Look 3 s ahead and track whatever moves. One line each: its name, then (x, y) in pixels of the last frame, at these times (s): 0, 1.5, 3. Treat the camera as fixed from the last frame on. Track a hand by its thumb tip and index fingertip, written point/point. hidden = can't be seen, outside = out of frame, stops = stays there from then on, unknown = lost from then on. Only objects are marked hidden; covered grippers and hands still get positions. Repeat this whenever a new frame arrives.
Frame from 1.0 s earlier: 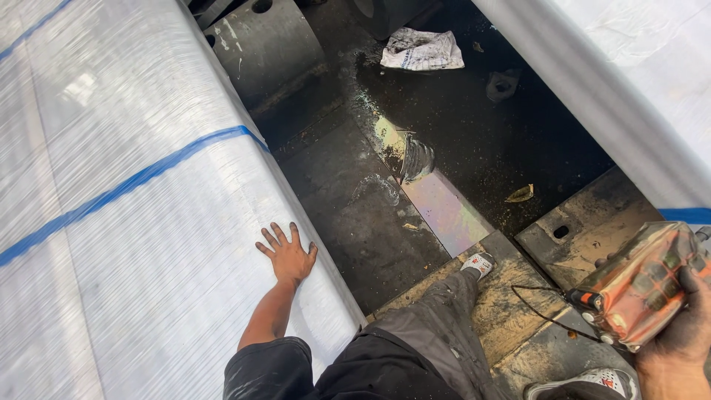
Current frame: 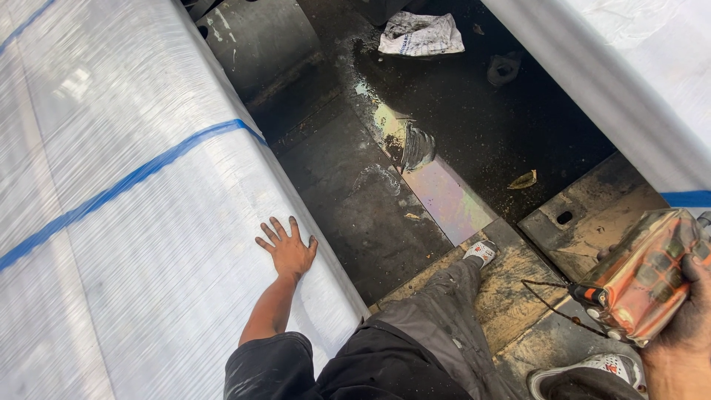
orange remote control in plastic wrap: (649, 276) (641, 268) (531, 288)
left hand: (315, 238)/(290, 219) (315, 238)/(290, 218) (521, 280)/(529, 271)
right hand: (690, 259)/(671, 233) (677, 256)/(663, 238) (548, 272)/(546, 248)

